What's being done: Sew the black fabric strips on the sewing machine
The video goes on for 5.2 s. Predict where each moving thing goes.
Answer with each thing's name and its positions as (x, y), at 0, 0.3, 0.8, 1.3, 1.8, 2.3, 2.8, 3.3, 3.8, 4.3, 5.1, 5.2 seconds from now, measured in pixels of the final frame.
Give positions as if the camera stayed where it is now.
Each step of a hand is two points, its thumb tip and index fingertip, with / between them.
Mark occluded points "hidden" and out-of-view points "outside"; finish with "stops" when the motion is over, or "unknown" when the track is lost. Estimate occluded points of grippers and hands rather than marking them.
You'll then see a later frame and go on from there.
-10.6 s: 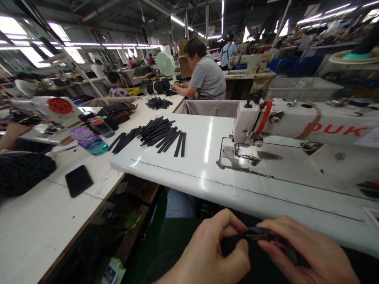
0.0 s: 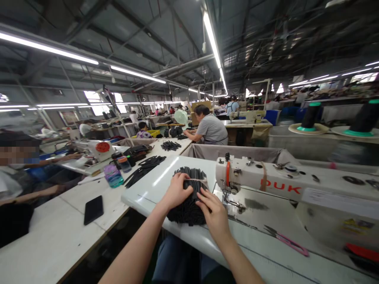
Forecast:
pink-handled thread snips: (288, 241) (288, 241) (288, 241) (288, 241) (288, 241) (288, 241) hidden hidden hidden (233, 204) (184, 185) (184, 185)
left hand: (188, 188)/(190, 181) (188, 191)/(190, 186) (168, 177)/(175, 179) (171, 191)/(172, 190) (178, 186)/(178, 180) (167, 188)/(172, 181) (177, 184)/(181, 183) (180, 184)/(180, 183) (176, 185)/(177, 187) stops
right hand: (199, 202)/(196, 194) (198, 205)/(195, 198) (203, 199)/(205, 191) (194, 207)/(201, 187) (195, 194)/(196, 193) (187, 192)/(201, 175) (188, 179)/(186, 175) (181, 177)/(181, 180) (258, 223)/(255, 219) (228, 205)/(225, 198) (189, 190)/(184, 184) (189, 191)/(183, 184)

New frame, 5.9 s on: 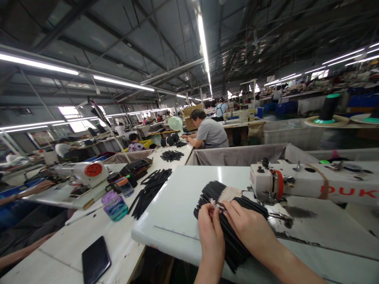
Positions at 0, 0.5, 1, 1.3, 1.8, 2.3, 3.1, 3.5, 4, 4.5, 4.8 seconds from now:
pink-handled thread snips: (222, 207) (222, 207) (220, 206) (221, 206) (222, 206) (221, 205) hidden hidden (277, 217) (328, 241) (328, 241)
tied bundle of black fabric strips: (230, 219) (230, 221) (229, 220) (229, 220) (230, 219) (230, 218) (229, 219) (221, 213) (227, 213) (226, 210) (223, 212)
left hand: (214, 209)/(216, 209) (214, 211)/(217, 208) (213, 210)/(217, 211) (213, 209)/(217, 210) (213, 209)/(217, 210) (213, 209)/(216, 205) (197, 212)/(200, 207) (184, 213)/(188, 211) (193, 220)/(187, 214) (212, 227)/(209, 216) (235, 223)/(234, 202)
right hand: (228, 212)/(222, 204) (231, 213)/(223, 205) (233, 215)/(220, 206) (233, 213)/(219, 205) (229, 210)/(220, 204) (228, 209)/(220, 207) (232, 200)/(218, 189) (226, 196)/(216, 185) (283, 221)/(273, 214) (278, 240)/(267, 225) (248, 215)/(239, 208)

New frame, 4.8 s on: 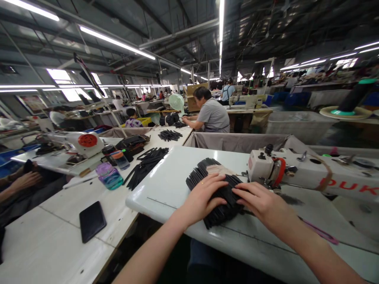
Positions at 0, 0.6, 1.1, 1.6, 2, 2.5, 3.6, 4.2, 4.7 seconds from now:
handful of black fabric strips: hidden hidden hidden hidden hidden hidden (191, 194) (189, 199) (183, 205)
left hand: (226, 203)/(229, 184) (226, 185)/(233, 183) (229, 192)/(232, 181) (227, 178)/(230, 180) (230, 178)/(234, 177) (228, 178)/(231, 181) (200, 192)/(197, 192) (202, 196)/(203, 193) (202, 193)/(202, 191)
right hand: (241, 198)/(232, 190) (242, 200)/(230, 199) (233, 181)/(228, 186) (243, 187)/(236, 187) (238, 189)/(240, 193) (223, 195)/(231, 172) (210, 202)/(218, 186) (213, 191)/(220, 181) (211, 188)/(215, 180)

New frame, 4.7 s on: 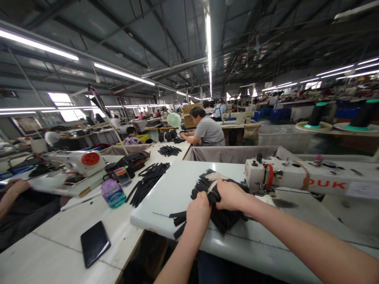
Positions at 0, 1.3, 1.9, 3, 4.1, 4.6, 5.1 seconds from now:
handful of black fabric strips: (191, 215) (219, 253) (245, 228) (293, 225) (341, 244) (337, 242) (317, 243)
left hand: (207, 202)/(207, 200) (221, 225)/(223, 236) (240, 232)/(246, 246) (276, 237)/(275, 224) (294, 253)/(298, 224) (303, 255)/(305, 231) (305, 248)/(306, 250)
right hand: (216, 196)/(218, 188) (236, 211)/(239, 202) (250, 242)/(247, 225) (283, 242)/(279, 237) (301, 246)/(297, 237) (309, 248)/(304, 239) (311, 240)/(300, 239)

